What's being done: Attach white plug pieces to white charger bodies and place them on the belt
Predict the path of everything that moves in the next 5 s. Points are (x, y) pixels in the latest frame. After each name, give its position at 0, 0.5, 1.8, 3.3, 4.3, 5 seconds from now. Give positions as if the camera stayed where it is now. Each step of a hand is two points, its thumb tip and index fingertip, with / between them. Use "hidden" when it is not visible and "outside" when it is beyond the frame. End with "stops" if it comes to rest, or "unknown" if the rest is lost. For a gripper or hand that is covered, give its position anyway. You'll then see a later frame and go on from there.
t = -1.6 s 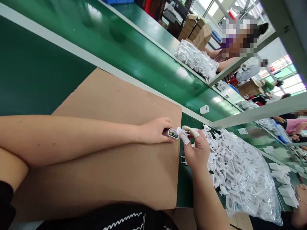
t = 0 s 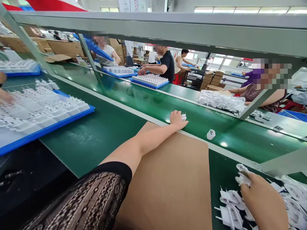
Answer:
white charger body: (183, 118) (139, 106) stops
white charger body: (211, 134) (202, 131) (189, 167) (205, 161) (193, 171) (188, 124)
white two-pin plug piece: (184, 116) (138, 102) stops
white two-pin plug piece: (242, 178) (228, 175) (187, 163) (211, 161) (198, 172) (191, 122)
left hand: (187, 121)/(183, 114) (198, 135)/(205, 126) (196, 177)/(194, 173) (204, 168)/(204, 160) (202, 184)/(203, 175) (188, 125)/(184, 118)
right hand: (245, 182)/(242, 178) (228, 169)/(222, 165) (201, 172)/(195, 163) (223, 168)/(223, 157) (208, 179)/(202, 171) (238, 181)/(229, 165)

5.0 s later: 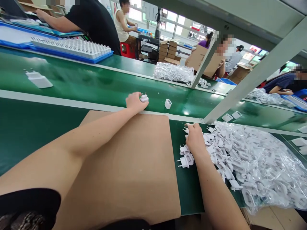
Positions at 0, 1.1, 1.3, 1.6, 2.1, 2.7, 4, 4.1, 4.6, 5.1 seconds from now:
white charger body: (144, 100) (77, 92) stops
white charger body: (168, 103) (151, 141) (147, 141) (144, 139) (128, 140) (131, 141) (76, 90) stops
white charger body: hidden hidden hidden hidden (180, 115) (180, 115) (181, 111) (180, 111) (155, 145) (141, 143)
white two-pin plug piece: (145, 97) (72, 86) stops
white two-pin plug piece: (188, 130) (153, 140) (148, 142) (142, 134) (129, 139) (136, 140) (70, 84) stops
white two-pin plug piece: hidden hidden hidden hidden hidden hidden (203, 129) (203, 129) (160, 141) (117, 141)
left hand: (147, 102)/(142, 94) (161, 149)/(162, 137) (160, 146)/(162, 140) (160, 147)/(161, 141) (160, 146)/(159, 144) (160, 147)/(162, 142) (182, 114)/(183, 109) (182, 115)/(181, 111) (164, 155)/(164, 139) (160, 149)/(161, 145)
right hand: (192, 135)/(186, 126) (168, 135)/(171, 132) (165, 139)/(169, 127) (166, 138)/(169, 132) (161, 141)/(156, 136) (162, 141)/(160, 141) (190, 126)/(194, 125) (193, 125)/(195, 124) (171, 137)/(173, 129) (166, 143)/(159, 139)

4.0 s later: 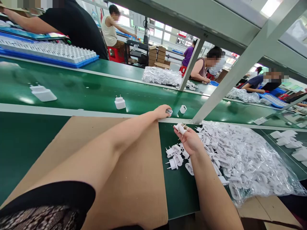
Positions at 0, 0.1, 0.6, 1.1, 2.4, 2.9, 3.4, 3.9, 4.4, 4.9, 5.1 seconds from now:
white charger body: (169, 112) (167, 113) (137, 148) (122, 147) (139, 128) (122, 114) (107, 102) stops
white charger body: (183, 109) (183, 109) (183, 109) (183, 109) (183, 109) (183, 109) (146, 111) (137, 148) (131, 148) (123, 150) (126, 148)
white two-pin plug piece: (180, 128) (179, 128) (133, 142) (86, 146) (138, 125) (120, 110) (104, 96) stops
white two-pin plug piece: hidden hidden hidden hidden hidden (176, 132) (153, 137) (63, 147) (88, 144) (93, 149) (108, 148)
left hand: (170, 116)/(172, 110) (170, 116)/(169, 113) (151, 158)/(151, 142) (147, 152)/(149, 148) (148, 131)/(148, 126) (143, 103)/(133, 93) (150, 113)/(151, 107) (147, 154)/(148, 144) (146, 153)/(146, 149) (145, 152)/(146, 149) (145, 154)/(146, 152)
right hand: (176, 127)/(181, 125) (178, 125)/(181, 125) (157, 139)/(159, 131) (152, 145)/(145, 141) (171, 136)/(171, 127) (181, 136)/(179, 134) (165, 136)/(169, 128) (154, 139)/(156, 134) (147, 147)/(143, 141) (153, 150)/(147, 146) (152, 152)/(151, 153)

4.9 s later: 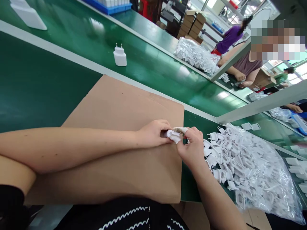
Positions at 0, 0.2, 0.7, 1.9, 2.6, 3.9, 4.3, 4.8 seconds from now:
white charger body: (167, 134) (187, 139) (196, 101) (141, 49) stops
white charger body: hidden hidden hidden hidden hidden (233, 110) (233, 110) (212, 106)
white two-pin plug piece: (171, 134) (192, 140) (194, 96) (140, 38) stops
left hand: (175, 139)/(174, 135) (175, 141)/(173, 138) (182, 100)/(177, 95) (184, 101)/(185, 100) (184, 102)/(183, 100) (182, 102)/(181, 102) (182, 100)/(180, 98) (197, 108)/(202, 98)
right hand: (181, 138)/(176, 133) (180, 140)/(179, 141) (173, 139)/(182, 123) (183, 161)/(184, 134) (201, 141)/(202, 127) (211, 140)/(202, 133) (211, 134)/(206, 131) (213, 130)/(211, 126)

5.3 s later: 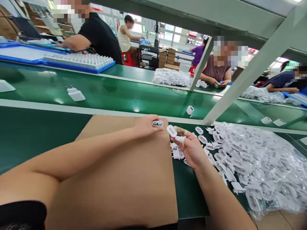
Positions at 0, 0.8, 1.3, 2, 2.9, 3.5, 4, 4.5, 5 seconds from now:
white charger body: (157, 123) (118, 142) (114, 147) (95, 149) (125, 120) (65, 98) stops
white charger body: (190, 110) (190, 110) (190, 110) (190, 110) (190, 110) (190, 110) (157, 131) (162, 145) (162, 146)
white two-pin plug piece: (172, 131) (91, 141) (31, 140) outside (129, 117) (61, 92) stops
white two-pin plug piece: hidden hidden hidden hidden (172, 143) (177, 134) (166, 134) (142, 143) (140, 142)
left hand: (165, 129)/(161, 125) (151, 151)/(149, 146) (150, 156)/(151, 149) (150, 156)/(146, 153) (146, 123)/(144, 121) (150, 105)/(139, 98) (153, 136)/(157, 128) (153, 151)/(150, 147) (153, 151)/(149, 148)
right hand: (175, 137)/(175, 128) (155, 149)/(156, 142) (155, 145)/(156, 138) (155, 149)/(146, 146) (167, 148)/(166, 138) (181, 141)/(172, 132) (168, 133)/(168, 131) (154, 143)/(150, 138) (156, 143)/(150, 139)

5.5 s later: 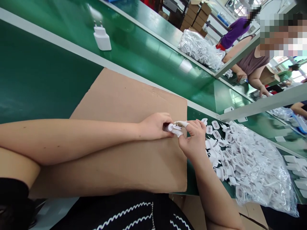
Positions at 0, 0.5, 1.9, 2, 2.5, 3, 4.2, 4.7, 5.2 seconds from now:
white charger body: (167, 127) (189, 138) (169, 74) (171, 72) (175, 68) stops
white charger body: hidden (274, 118) (274, 118) (274, 118) (274, 118) (240, 105) (169, 128) stops
white two-pin plug piece: (172, 128) (184, 135) (168, 68) (170, 67) (172, 60) (172, 60) (172, 60) (172, 60) hidden
white two-pin plug piece: hidden hidden (197, 128) (197, 128) (175, 139) (187, 130) (175, 128) stops
left hand: (174, 135)/(169, 131) (176, 138)/(175, 130) (159, 77)/(154, 68) (162, 73)/(152, 54) (196, 101)/(208, 94) (196, 101)/(195, 96) (176, 136)/(172, 131) stops
right hand: (182, 133)/(175, 127) (178, 135)/(175, 129) (198, 131)/(198, 128) (196, 132)/(199, 127) (176, 142)/(174, 139) (183, 135)/(187, 124) (188, 133)/(181, 134) (187, 134)/(178, 133) (185, 132)/(176, 123)

